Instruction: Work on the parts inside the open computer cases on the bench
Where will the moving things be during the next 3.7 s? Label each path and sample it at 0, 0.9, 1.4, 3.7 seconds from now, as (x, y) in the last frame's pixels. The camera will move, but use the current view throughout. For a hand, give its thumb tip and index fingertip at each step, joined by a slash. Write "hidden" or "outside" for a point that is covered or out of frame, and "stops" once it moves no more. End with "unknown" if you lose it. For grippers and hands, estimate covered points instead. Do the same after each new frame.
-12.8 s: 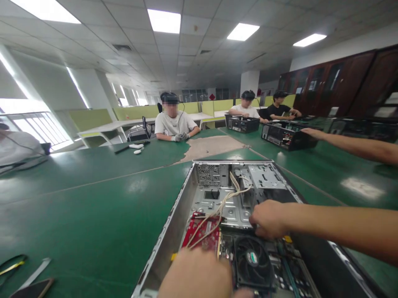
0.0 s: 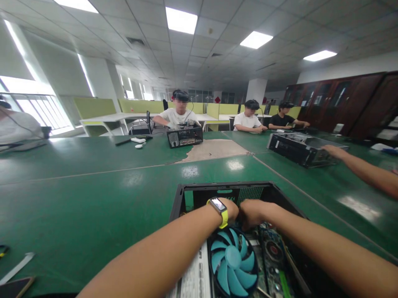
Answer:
black computer case with teal fan: (243, 244) (223, 218) (208, 199) (272, 153)
right hand: (244, 226)/(244, 218) (265, 291)/(250, 267) (207, 211)/(204, 198) unknown

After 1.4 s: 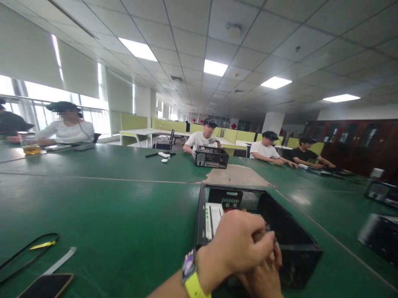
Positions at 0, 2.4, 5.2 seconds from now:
black computer case with teal fan: (252, 228) (361, 191) (361, 191)
left hand: (269, 236)/(255, 247) (210, 275)/(198, 280) unknown

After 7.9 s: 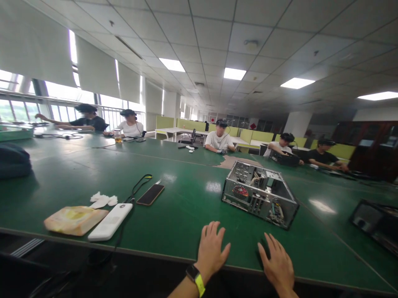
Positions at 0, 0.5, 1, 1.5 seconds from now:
open silver-framed computer case: (259, 193) (260, 191) (261, 197) (263, 224)
left hand: (227, 243)/(223, 229) (232, 247)/(225, 231) (231, 245)/(227, 229) (213, 261)/(207, 264)
right hand: (260, 247)/(267, 235) (247, 189)/(252, 185) (249, 189)/(249, 192) (242, 230)/(243, 226)

